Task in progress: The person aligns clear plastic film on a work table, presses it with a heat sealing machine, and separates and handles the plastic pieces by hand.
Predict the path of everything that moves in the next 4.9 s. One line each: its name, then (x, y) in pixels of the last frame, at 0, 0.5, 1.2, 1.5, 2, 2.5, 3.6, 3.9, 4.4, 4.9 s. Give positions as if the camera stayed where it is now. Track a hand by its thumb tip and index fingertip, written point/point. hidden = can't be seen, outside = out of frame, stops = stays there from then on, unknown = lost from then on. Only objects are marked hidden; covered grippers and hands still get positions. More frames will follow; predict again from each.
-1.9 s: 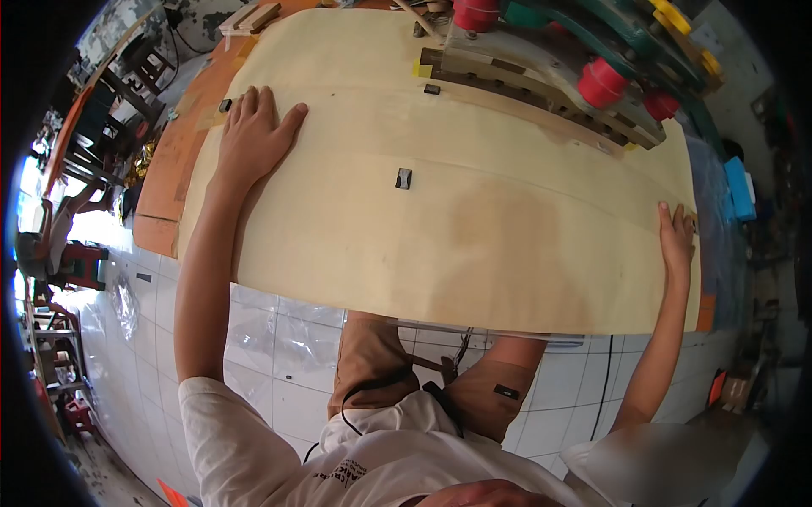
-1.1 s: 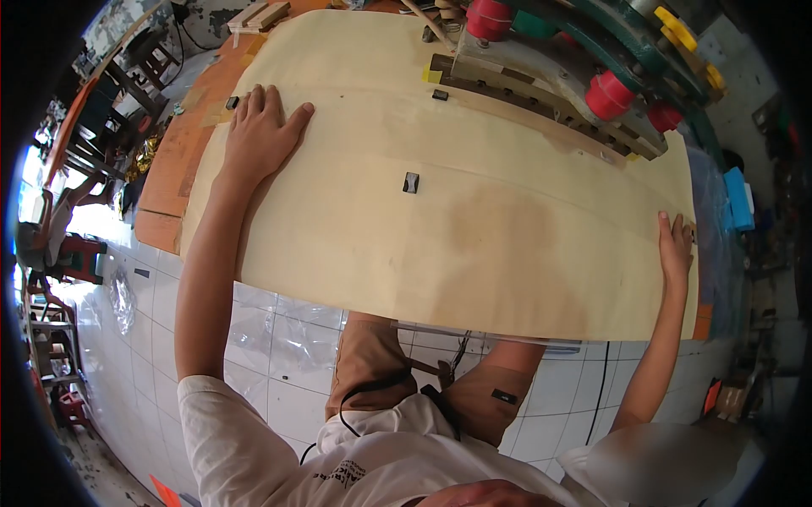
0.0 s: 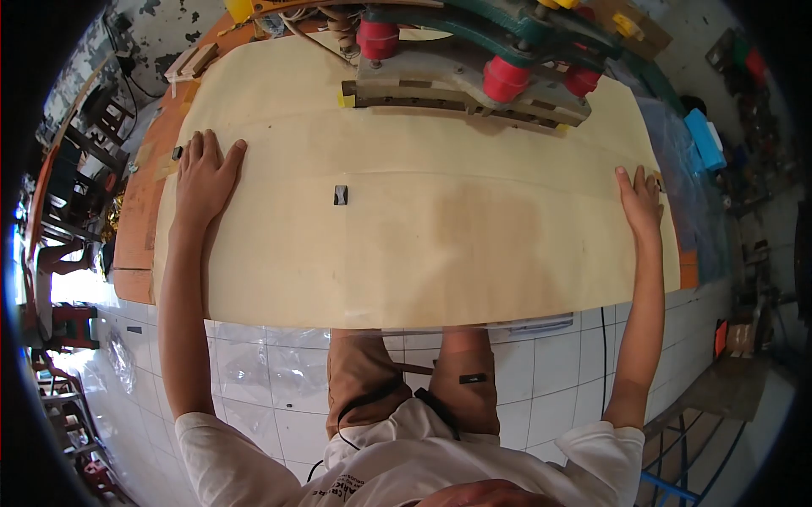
clear plastic film sheet: (406, 215) (432, 212) stops
left hand: (238, 146)/(206, 131) (242, 141)/(211, 113) (367, 193)/(362, 148) (370, 193)/(364, 147) (373, 191)/(371, 146) (379, 195)/(376, 150) (380, 194)/(374, 142) (380, 191)/(374, 144) (382, 193)/(380, 148) (373, 190)/(372, 164)

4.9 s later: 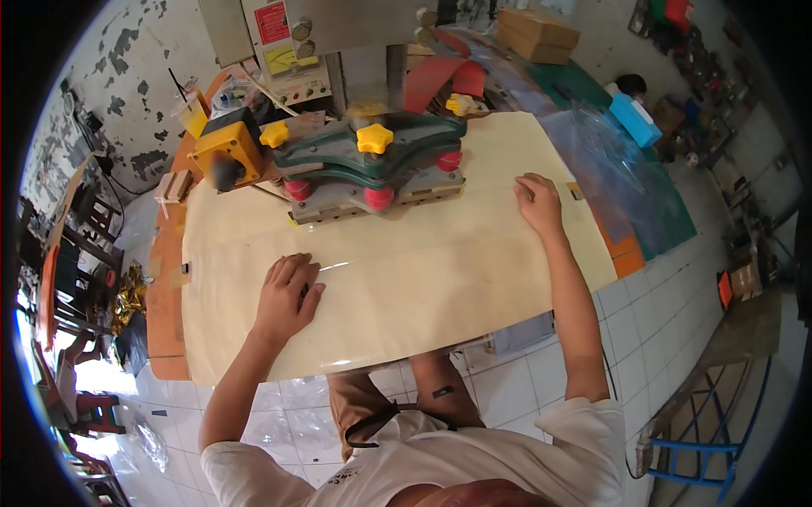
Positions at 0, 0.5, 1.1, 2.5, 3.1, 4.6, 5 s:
left hand: (318, 287)/(314, 271) (314, 284)/(311, 266) (311, 285)/(310, 269) (342, 299)/(332, 266) (339, 295)/(328, 272) (331, 293)/(325, 277) (329, 298)/(322, 282)
right hand: (520, 188)/(520, 179) (517, 186)/(517, 178) (517, 187)/(517, 180) (446, 282)/(446, 255) (388, 284)/(396, 274) (381, 280)/(393, 274) (379, 281)/(392, 276)

